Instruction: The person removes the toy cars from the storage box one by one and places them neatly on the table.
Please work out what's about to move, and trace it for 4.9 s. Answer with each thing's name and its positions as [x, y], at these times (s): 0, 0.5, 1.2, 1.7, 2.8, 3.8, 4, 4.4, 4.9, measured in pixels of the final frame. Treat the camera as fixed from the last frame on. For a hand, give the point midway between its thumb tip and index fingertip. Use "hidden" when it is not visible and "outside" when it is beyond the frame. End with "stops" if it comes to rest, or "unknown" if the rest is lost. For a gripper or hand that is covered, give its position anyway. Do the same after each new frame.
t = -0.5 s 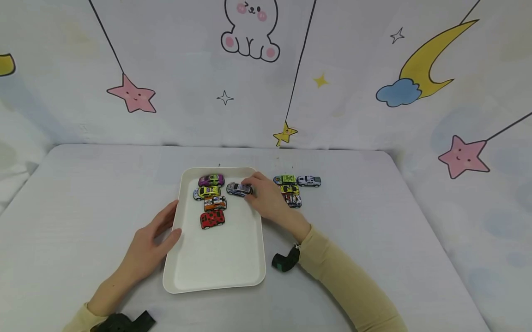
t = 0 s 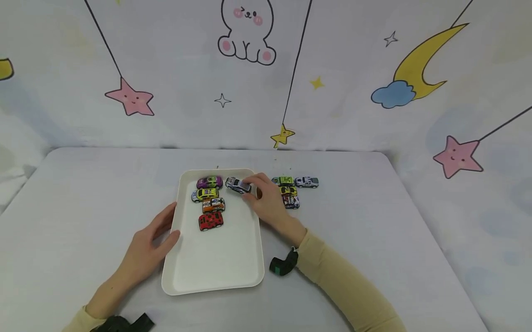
silver and black toy car: [238, 185] [240, 183] [264, 186] [291, 185] [311, 193] stops
right hand: [244, 189] [247, 187] [273, 188] [301, 187] [320, 193] [319, 192] [319, 191] [320, 191] [311, 195]

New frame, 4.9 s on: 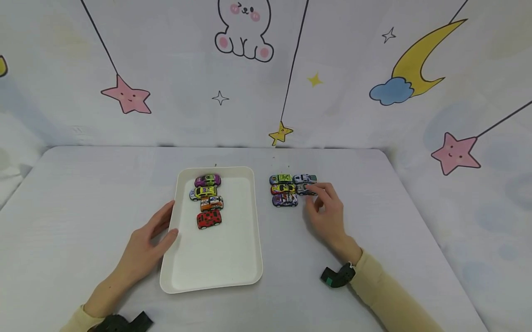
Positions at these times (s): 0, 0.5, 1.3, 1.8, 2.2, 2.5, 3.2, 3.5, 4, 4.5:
red toy car: [209, 219] [209, 219] [209, 219] [212, 220] [212, 222] [213, 223] [212, 217] [212, 212] [213, 208] [221, 198]
right hand: [309, 192] [259, 217] [215, 219] [215, 222] [217, 225] [217, 225] [217, 220] [217, 217] [220, 211] [229, 202]

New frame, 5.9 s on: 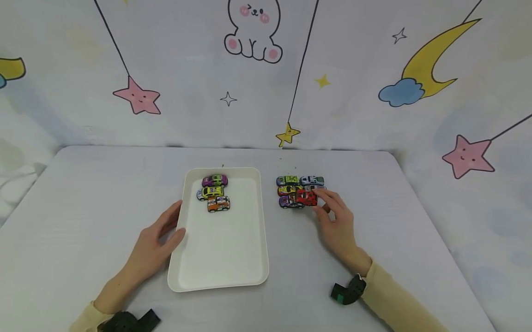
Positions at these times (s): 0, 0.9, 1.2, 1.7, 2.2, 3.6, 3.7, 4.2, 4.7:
red toy car: [306, 197] [318, 198] stops
right hand: [315, 199] [329, 199] [328, 201] [326, 204] [325, 205] [326, 203] [326, 203] [321, 202] [263, 221]

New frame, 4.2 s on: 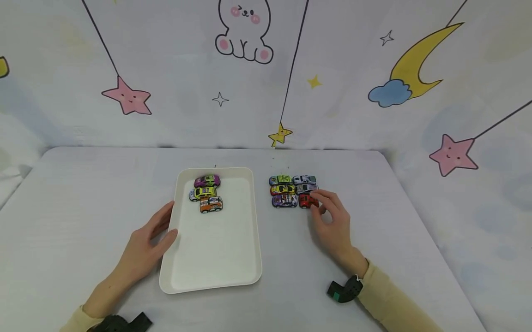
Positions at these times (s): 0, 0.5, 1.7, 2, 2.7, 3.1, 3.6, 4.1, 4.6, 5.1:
orange and white toy car: [211, 205] [211, 205] [214, 207] [215, 207] [215, 208] [215, 202] [219, 196] [228, 198] [259, 194] [301, 183]
right hand: [313, 201] [256, 221] [215, 207] [217, 207] [218, 209] [220, 205] [225, 199] [234, 201] [267, 196] [307, 185]

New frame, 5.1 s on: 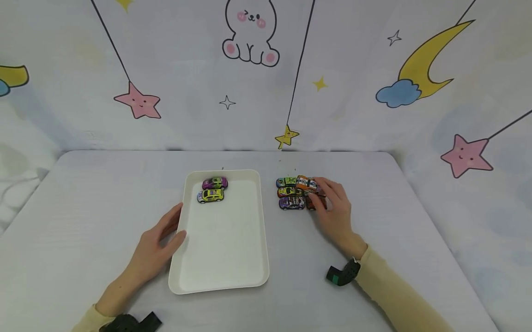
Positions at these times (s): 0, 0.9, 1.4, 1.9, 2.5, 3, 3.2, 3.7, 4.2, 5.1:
orange and white toy car: [308, 184] [337, 180] [333, 183] stops
right hand: [314, 187] [345, 180] [342, 182] [342, 182] [343, 182] [344, 182] [344, 182] [342, 181] [308, 209] [229, 218]

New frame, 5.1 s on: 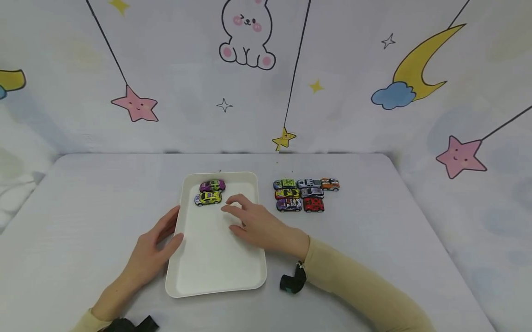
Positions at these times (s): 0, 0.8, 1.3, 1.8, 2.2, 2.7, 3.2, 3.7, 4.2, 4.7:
yellow and white toy car: [208, 198] [207, 198] [211, 199] [213, 201] [212, 203] [210, 209] [211, 214] [210, 203] [217, 191] [258, 192]
right hand: [226, 219] [216, 207] [217, 206] [219, 204] [219, 204] [218, 209] [218, 216] [220, 204] [229, 198] [269, 198]

